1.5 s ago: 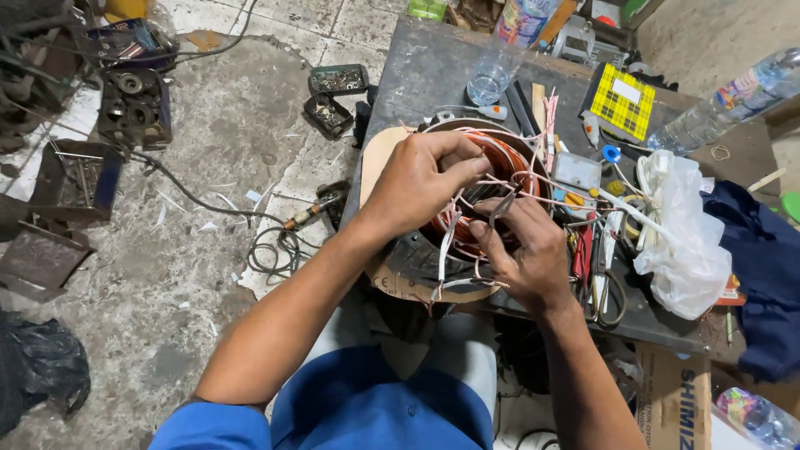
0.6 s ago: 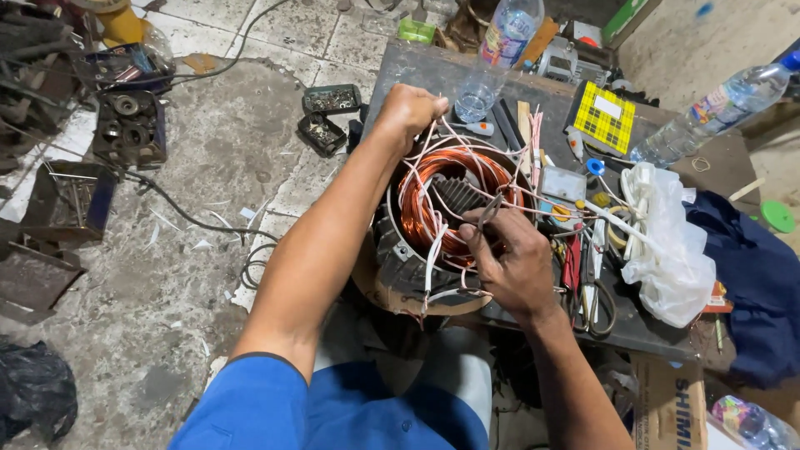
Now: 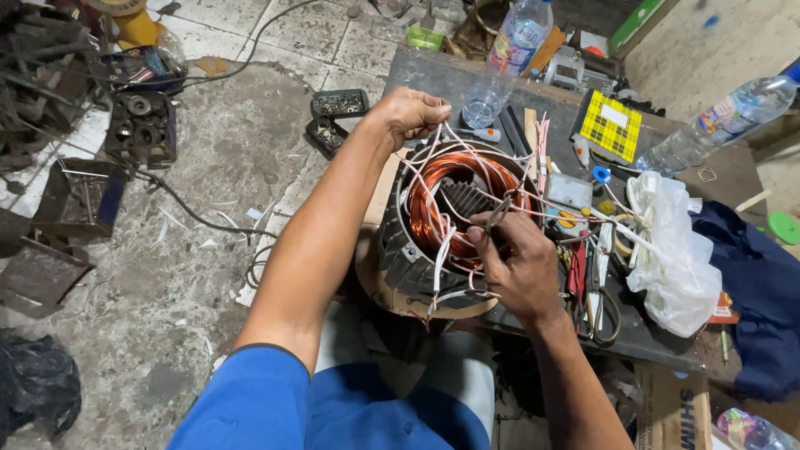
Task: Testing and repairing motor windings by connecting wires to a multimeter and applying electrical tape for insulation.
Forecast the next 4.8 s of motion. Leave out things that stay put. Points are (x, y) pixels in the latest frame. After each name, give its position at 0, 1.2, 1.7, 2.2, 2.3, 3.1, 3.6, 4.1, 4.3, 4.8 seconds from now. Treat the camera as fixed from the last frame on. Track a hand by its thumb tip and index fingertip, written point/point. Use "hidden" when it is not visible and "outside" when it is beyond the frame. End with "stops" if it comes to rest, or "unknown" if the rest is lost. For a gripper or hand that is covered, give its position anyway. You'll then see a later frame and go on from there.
left hand: (450, 110)/(446, 106) (447, 150)/(440, 144) (458, 106)/(442, 115) (451, 94)/(425, 107) (461, 89)/(454, 100) (452, 132)/(449, 131) (409, 179)/(394, 172) (393, 201)/(380, 185) (381, 199)/(373, 183) (356, 195)/(352, 196)
right hand: (473, 228)/(471, 220) (467, 232)/(471, 222) (466, 232)/(470, 224) (473, 243)/(475, 210) (485, 247)/(487, 209) (493, 226)/(499, 210) (499, 180)/(493, 138) (415, 196)/(410, 190) (419, 197)/(415, 198) (408, 207)/(401, 207)

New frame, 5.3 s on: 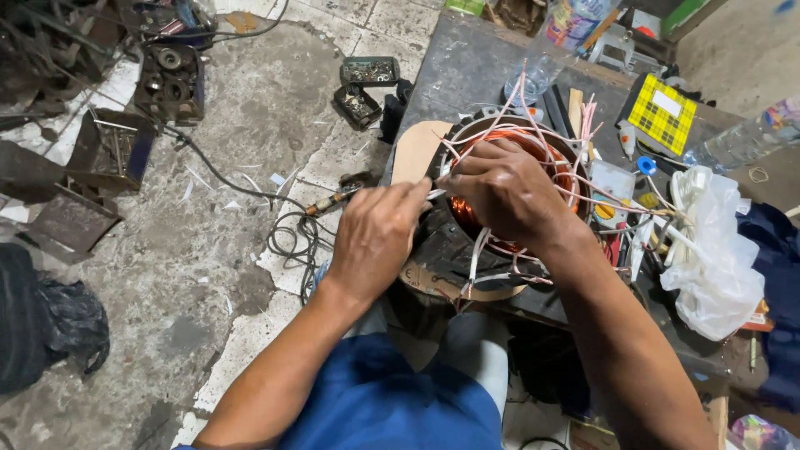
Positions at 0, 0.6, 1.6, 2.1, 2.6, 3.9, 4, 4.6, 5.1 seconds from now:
left hand: (416, 205)/(427, 184) (406, 199)/(424, 187) (461, 184)/(458, 152) (582, 352)/(525, 295) (583, 347)/(578, 318) (528, 222)/(576, 257) (530, 294)/(531, 284) (520, 279)/(516, 299) (534, 294)/(517, 285)
right hand: (455, 188)/(447, 195) (506, 169)/(484, 181) (553, 290)/(548, 287) (609, 266)/(610, 260) (620, 270)/(619, 265) (573, 305)/(583, 299) (566, 306)/(577, 302) (522, 319)/(546, 316) (520, 321)/(520, 321)

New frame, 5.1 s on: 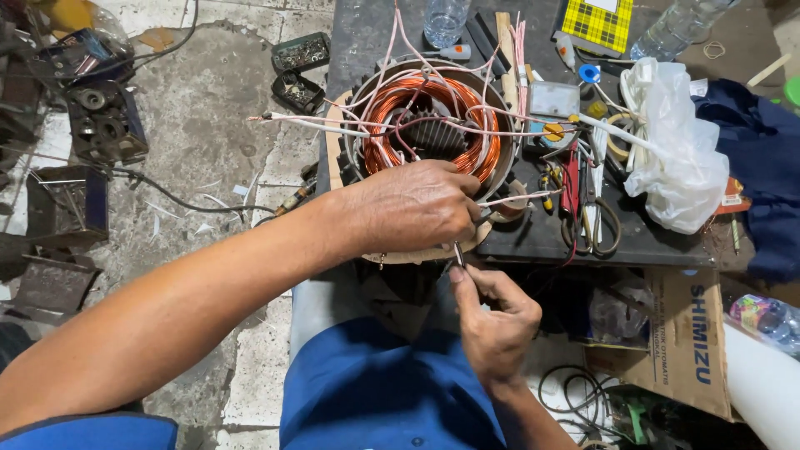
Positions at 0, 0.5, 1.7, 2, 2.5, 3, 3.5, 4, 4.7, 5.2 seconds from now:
left hand: (462, 241)/(444, 236) (448, 245)/(492, 207) (389, 243)/(402, 236) (407, 239)/(418, 227) (384, 221)/(396, 217) (270, 113)/(270, 112) (259, 120)/(274, 134) (252, 148)/(265, 129) (342, 201)/(333, 189) (332, 200)/(335, 191)
right hand: (457, 271)/(459, 271) (479, 273)/(472, 269) (492, 272)/(467, 258) (458, 265)/(456, 247) (455, 263)/(451, 245) (475, 265)/(480, 249) (486, 264)/(488, 253) (491, 225)/(498, 201) (520, 193)/(524, 158) (409, 222)/(408, 200)

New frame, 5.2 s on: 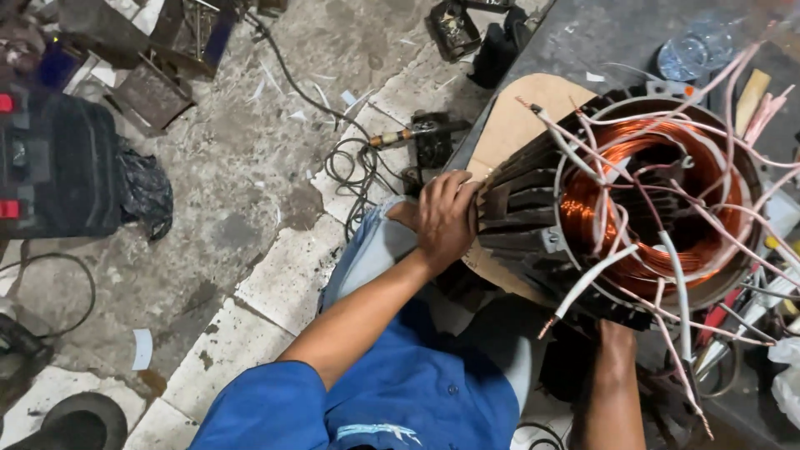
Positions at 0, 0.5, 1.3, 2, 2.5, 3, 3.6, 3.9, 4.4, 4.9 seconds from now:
white plastic bag: (786, 375) (786, 375) (786, 375) (786, 375) (786, 375) (786, 375) (786, 375) (786, 375) outside outside
left hand: (473, 196)/(479, 187) (477, 199)/(483, 190) (526, 300)/(510, 252) (568, 349)/(556, 344) (559, 331)/(555, 347) (601, 226)/(610, 220) (594, 224)/(596, 224) (590, 220)/(591, 220) (588, 218)/(587, 216) (596, 220)/(594, 218)
right hand: (516, 246)/(527, 224) (552, 277)/(568, 252) (597, 294)/(629, 273) (615, 288)/(630, 279) (631, 309)/(633, 284) (634, 302)/(640, 304) outside outside outside outside

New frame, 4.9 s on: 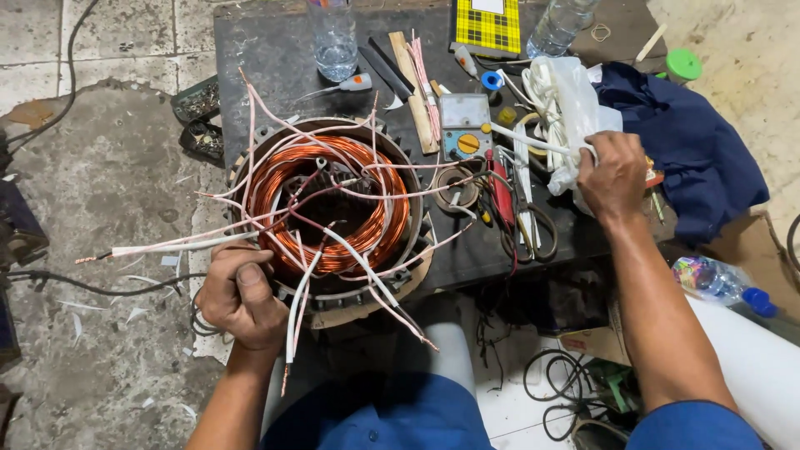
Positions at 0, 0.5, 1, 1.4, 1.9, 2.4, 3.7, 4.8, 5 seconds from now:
bundle of pink wires: (425, 87) (425, 87) (411, 66) (476, 42) hidden hidden hidden (559, 142) (558, 136)
white plastic bag: (580, 125) (584, 141) (584, 141) (584, 141) (584, 141) (584, 141) (584, 141) (583, 124) (581, 121)
right hand: (585, 150)/(588, 140) (447, 129)/(443, 112) (422, 106)/(431, 94) (470, 70)/(466, 64) (420, 191)/(428, 178) (423, 182)/(427, 186) (431, 170)/(436, 175) (519, 159)/(575, 145) (531, 157)/(578, 137)

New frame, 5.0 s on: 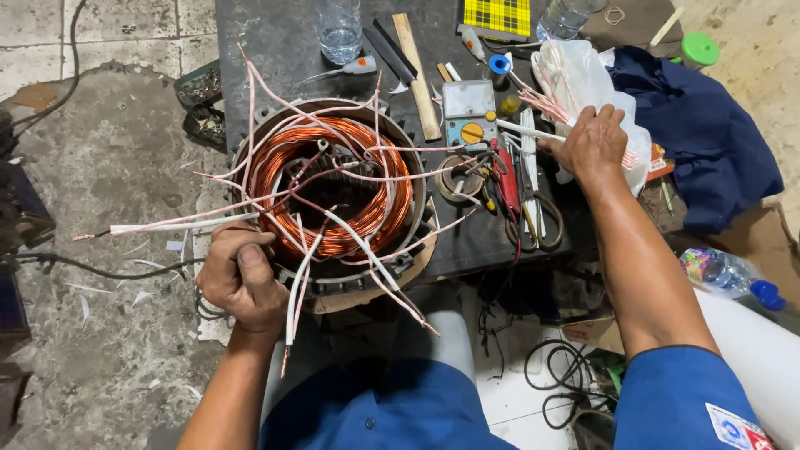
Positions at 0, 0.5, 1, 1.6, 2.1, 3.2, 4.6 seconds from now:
analog multimeter with yellow dial: (470, 115) (470, 115) (470, 115) (470, 115) (470, 115) (470, 115) (652, 77)
bundle of pink wires: (569, 120) (576, 106) (616, 91) (581, 127) stops
white plastic bag: (592, 105) (592, 105) (598, 114) (596, 123) stops
left hand: (249, 247)/(270, 241) (247, 248)/(272, 243) (250, 250)/(266, 243) (248, 247)/(270, 243) (247, 247)/(270, 241) (245, 244)/(270, 240) (260, 231)/(233, 198)
right hand: (540, 142)/(589, 122) (585, 124)/(601, 112) (631, 115)/(640, 102) (520, 156)/(520, 140) (481, 194)/(493, 174) (462, 199)/(470, 190) (598, 131)/(721, 71)

